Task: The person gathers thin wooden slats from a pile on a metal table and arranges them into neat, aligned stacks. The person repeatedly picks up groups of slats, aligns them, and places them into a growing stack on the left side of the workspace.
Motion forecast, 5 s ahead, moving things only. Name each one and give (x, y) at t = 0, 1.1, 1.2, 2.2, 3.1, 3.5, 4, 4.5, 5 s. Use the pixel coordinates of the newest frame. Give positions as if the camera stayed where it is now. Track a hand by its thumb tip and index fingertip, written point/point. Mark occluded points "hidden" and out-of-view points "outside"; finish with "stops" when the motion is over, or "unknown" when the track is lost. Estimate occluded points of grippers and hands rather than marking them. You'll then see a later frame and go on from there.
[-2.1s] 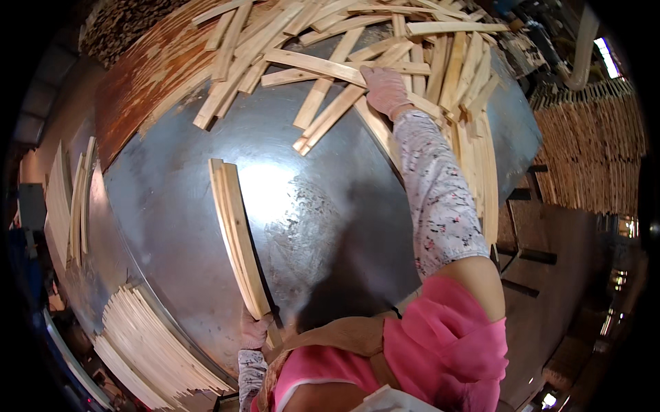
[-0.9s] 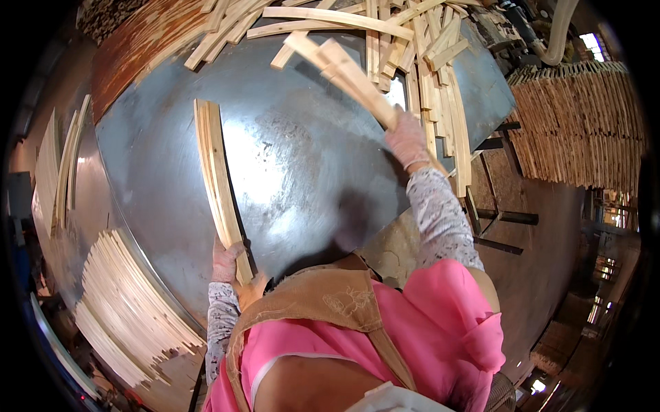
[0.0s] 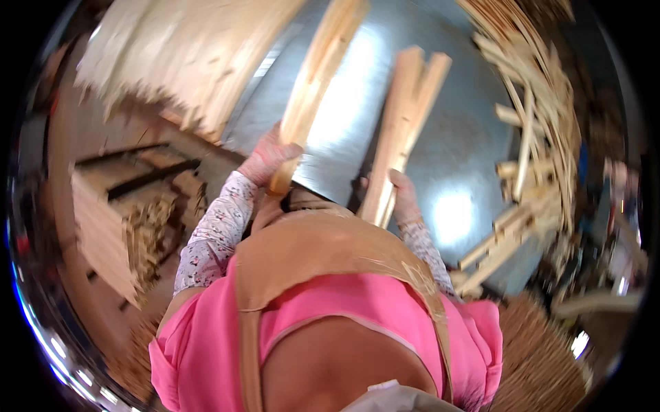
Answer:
bundle of long wooden slats: (315, 82) (92, 202) (90, 198) hidden hidden hidden hidden hidden hidden
small bundle of wooden slats: (402, 129) (279, 65) (284, 67) (300, 72) (297, 58) (297, 58) (301, 66) (313, 68) outside
thin wooden slat: hidden hidden hidden hidden (156, 86) (83, 201) (88, 201) hidden hidden
left hand: (301, 148)/(298, 121) (108, 190)/(99, 193) (147, 157)/(131, 148) (264, 150)/(262, 122) (225, 92)/(222, 59) (96, 216)/(97, 218) (102, 189)/(92, 189) (273, 39)/(254, 36) outside
right hand: (390, 171)/(373, 172) (280, 77)/(287, 77) (280, 82)/(299, 73) (312, 60)/(333, 53) (206, 79)/(207, 78) (160, 80)/(163, 61) (270, 57)/(288, 45) (313, 48)/(336, 49) outside

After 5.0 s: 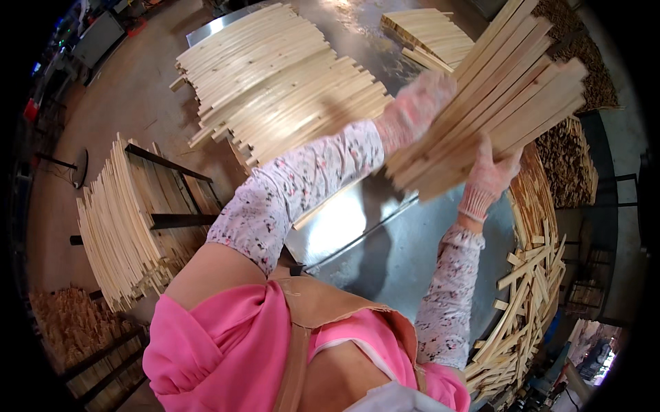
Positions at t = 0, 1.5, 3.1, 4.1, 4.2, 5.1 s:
small bundle of wooden slats: (490, 124) (346, 157) hidden hidden hidden hidden
thin wooden slat: hidden (259, 102) (138, 158) (140, 143) (141, 154) (133, 171)
left hand: (435, 92)/(441, 77) (213, 151)/(217, 154) (84, 199)/(89, 194) (131, 141)/(130, 138) (131, 150)/(130, 147) (186, 146)/(183, 138)
right hand: (482, 134)/(509, 135) (321, 118)/(325, 127) (226, 112)/(219, 103) (163, 157)/(166, 155) (163, 160)/(166, 155) (386, 171)/(385, 181)

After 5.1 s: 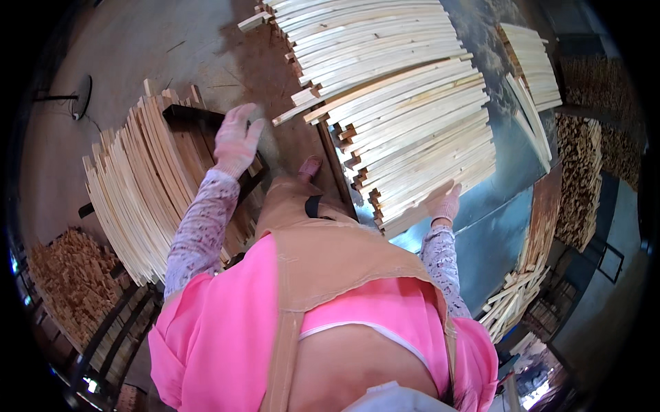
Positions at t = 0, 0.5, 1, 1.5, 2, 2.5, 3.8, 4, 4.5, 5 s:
thin wooden slat: hidden hidden hidden (416, 96) (430, 88) (272, 13) hidden hidden hidden hidden
left hand: (258, 123)/(250, 108) (283, 106)/(274, 95) (345, 122)/(339, 88) (365, 133)/(366, 97) (386, 133)/(385, 93) (254, 91)/(248, 87) (222, 181)/(216, 161) (344, 177)/(333, 143) (370, 197)/(361, 176) (393, 152)/(386, 133)
right hand: (454, 184)/(446, 186) (430, 189)/(433, 195) (400, 125)/(422, 132) (399, 123)/(419, 123) (487, 73)/(487, 73) (409, 108)/(410, 116) (429, 202)/(434, 205) (426, 199)/(431, 203) (441, 210)/(445, 211) (446, 204)/(451, 208)

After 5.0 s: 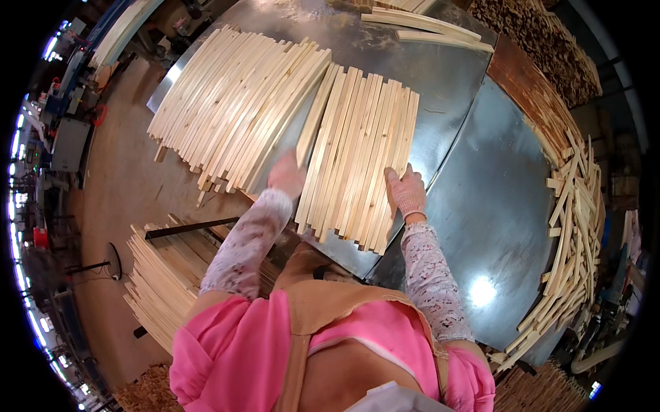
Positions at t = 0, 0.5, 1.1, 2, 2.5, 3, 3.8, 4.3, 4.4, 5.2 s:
wide batch of aligned slats: (359, 157) (357, 165) (197, 85) (271, 99) stops
long wooden slat: hidden hidden hidden (577, 217) (577, 217) (577, 217) (565, 216) (544, 283) (541, 280) (547, 267)
flat wooden slat: hidden hidden hidden (565, 189) (565, 189) (565, 189) (557, 195) (531, 249) stops
left hand: (303, 168)/(291, 158) (326, 166)/(320, 141) (167, 87)/(174, 74) (225, 100)/(220, 94) (463, 218)/(465, 197) (530, 201)/(529, 183) (540, 170)/(548, 159) (495, 243)/(502, 224) (503, 216)/(513, 196) (547, 191)/(554, 186)
right hand: (388, 170)/(407, 169) (386, 192)/(403, 180) (217, 101)/(252, 89) (471, 218)/(482, 211) (495, 309)/(504, 305) (563, 252)/(568, 248) (555, 224)/(555, 223) (523, 295)/(526, 279) (524, 294)/(525, 282) (521, 288)/(523, 278)

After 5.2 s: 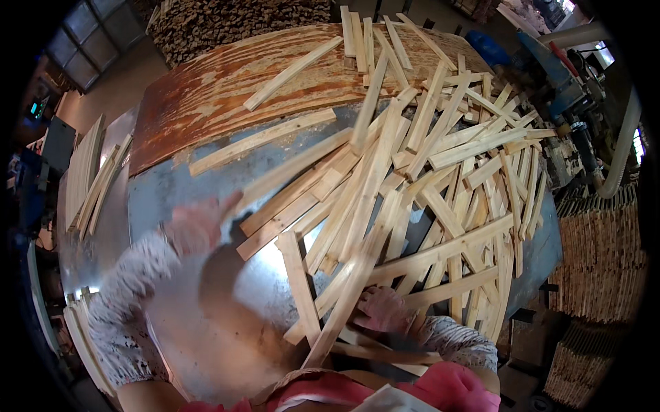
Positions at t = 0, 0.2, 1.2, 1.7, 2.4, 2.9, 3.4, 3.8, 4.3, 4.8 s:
pale wooden slat: (292, 70) (292, 70) (281, 72) (351, 146) (309, 55) (299, 92) (255, 141) (280, 129) (192, 264) (187, 363)
knotted wooden slat: (262, 138) (262, 138) (262, 138) (262, 138) (262, 138) (262, 138) (262, 138) (247, 152) (211, 263) (229, 371)
smooth wooden slat: (289, 173) (273, 226) (243, 168) (243, 168) (243, 168) (243, 168) (243, 168) (233, 140) (211, 327) (194, 391)
left hand: (212, 230)/(234, 193) (215, 295)/(219, 263) (253, 105)/(245, 95) (327, 190)/(314, 167) (297, 96)/(305, 104) (290, 135)/(284, 122) (238, 213)/(229, 194) (227, 169)/(221, 142) (230, 308)/(217, 306) (226, 371)/(234, 367)
right hand: (358, 322)/(357, 300) (366, 337)/(359, 322) (379, 181)/(399, 154) (388, 177)/(411, 157) (381, 175)/(395, 149) (382, 176)/(392, 151) (381, 173)/(394, 151) (380, 174)/(398, 151) (337, 204)/(347, 187) (281, 274)/(287, 252)

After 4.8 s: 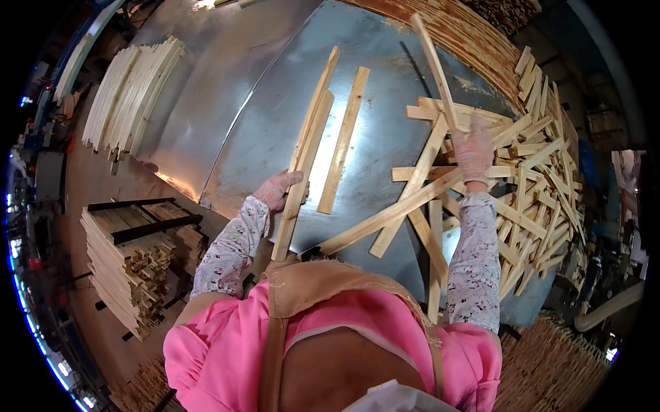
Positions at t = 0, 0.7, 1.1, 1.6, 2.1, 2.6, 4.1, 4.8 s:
long wooden slat: (397, 211) (397, 211) (397, 211) (397, 211) (397, 211) (418, 202) (383, 173) (372, 176)
pale wooden slat: (312, 124) (290, 115) hidden hidden hidden hidden hidden hidden
knotted wooden slat: (304, 175) (355, 153) (349, 140) (346, 153) (350, 162) hidden hidden hidden
smooth wooden slat: (344, 139) (344, 139) (344, 139) (311, 143) (295, 145) stops
left hand: (301, 173)/(305, 178) (261, 162)/(271, 166) (313, 194)/(317, 187) (285, 196)/(282, 175) (276, 170)/(284, 161) (246, 185)/(237, 164) (340, 193)/(349, 183) (296, 171)/(318, 179)
right hand: (454, 128)/(465, 122) (353, 180)/(365, 171) (321, 161)/(330, 162) (345, 165)/(372, 140) (355, 164)/(351, 159) (370, 208)/(385, 209) (372, 198)/(369, 191) (348, 183)/(339, 182)

